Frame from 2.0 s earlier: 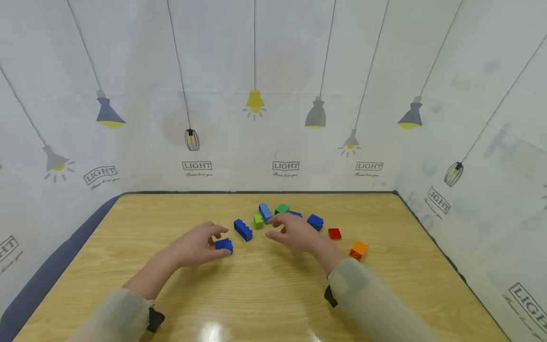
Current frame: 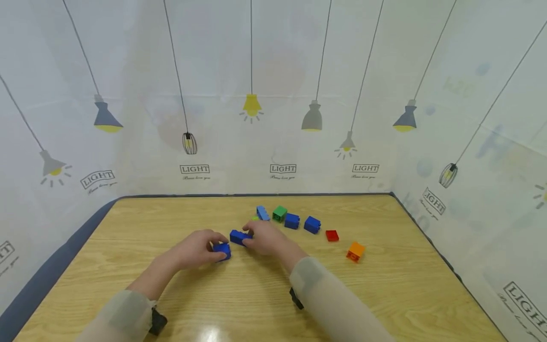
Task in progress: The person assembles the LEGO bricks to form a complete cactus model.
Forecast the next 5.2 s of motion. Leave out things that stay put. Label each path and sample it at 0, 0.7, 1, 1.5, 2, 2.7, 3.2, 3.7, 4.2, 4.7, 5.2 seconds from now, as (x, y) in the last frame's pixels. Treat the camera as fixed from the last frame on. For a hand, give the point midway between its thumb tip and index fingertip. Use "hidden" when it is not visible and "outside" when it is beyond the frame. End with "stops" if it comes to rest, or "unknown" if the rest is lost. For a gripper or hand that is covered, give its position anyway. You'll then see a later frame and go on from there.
short dark blue brick: (221, 251) (226, 252) (233, 253) (247, 258) (263, 263) (271, 266) (272, 269) stops
long dark blue brick: (240, 237) (271, 247) (280, 247) (299, 248) (300, 251) (288, 255) (279, 258) stops
left hand: (230, 246) (234, 249) (240, 250) (251, 255) (262, 258) (269, 262) (269, 262) (269, 262) (272, 261) stops
right hand: (245, 233) (272, 242) (283, 245) (300, 246) (302, 248) (286, 248) (276, 253) stops

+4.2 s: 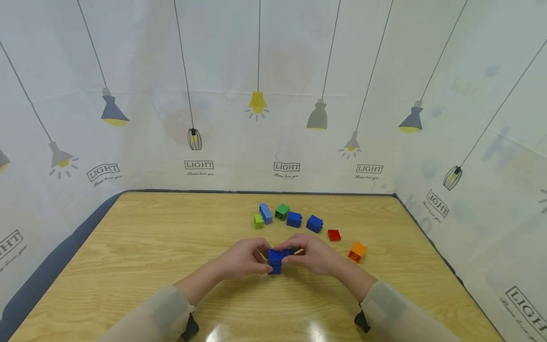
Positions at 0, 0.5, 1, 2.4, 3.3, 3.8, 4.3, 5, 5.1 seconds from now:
left hand: (274, 258) (272, 255) (272, 255) (272, 254) (270, 253) (260, 231) (260, 217) (260, 220) (259, 222)

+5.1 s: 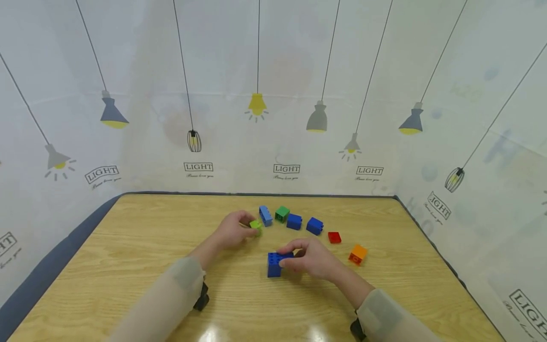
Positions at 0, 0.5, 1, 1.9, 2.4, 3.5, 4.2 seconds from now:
lime green brick: (256, 226) (263, 232) (272, 245) (273, 253) stops
left hand: (259, 224) (266, 229) (272, 242) (276, 247) (276, 249) stops

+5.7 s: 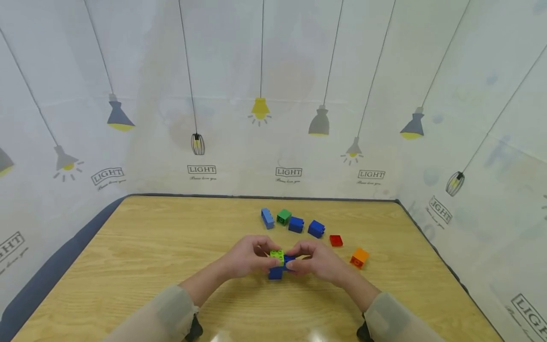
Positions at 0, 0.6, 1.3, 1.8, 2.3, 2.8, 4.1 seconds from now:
long light blue brick: (268, 219) (268, 219) (268, 219) (267, 218) (254, 223) (243, 221) (247, 228)
left hand: (281, 254) (279, 246) (266, 216) (270, 215) (262, 219) (250, 218) (260, 225)

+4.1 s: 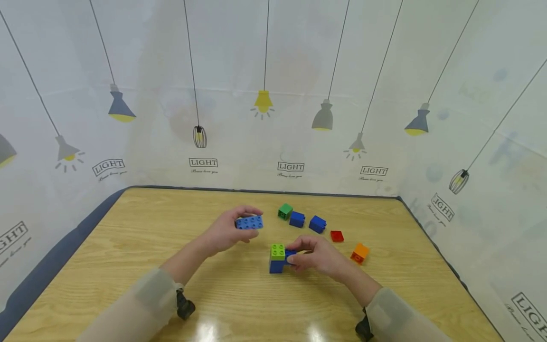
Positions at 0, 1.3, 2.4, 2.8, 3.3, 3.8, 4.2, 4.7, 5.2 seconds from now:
long light blue brick: (249, 222) (270, 244) stops
left hand: (262, 220) (281, 241) stops

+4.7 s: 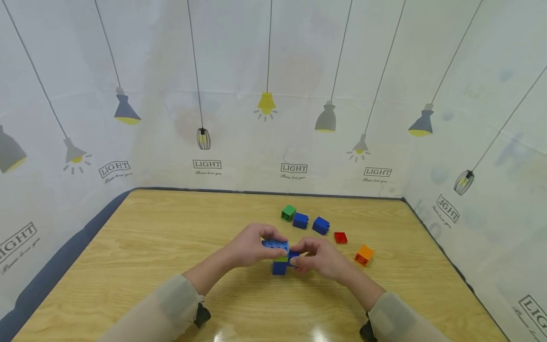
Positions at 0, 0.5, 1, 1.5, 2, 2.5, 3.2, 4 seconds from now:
dark green brick: (288, 213) (288, 213) (288, 213) (288, 213) (288, 213) (285, 214) (279, 214) (264, 208)
left hand: (287, 245) (287, 244) (283, 234) (272, 213) (284, 205) (286, 214) (281, 209) (268, 206)

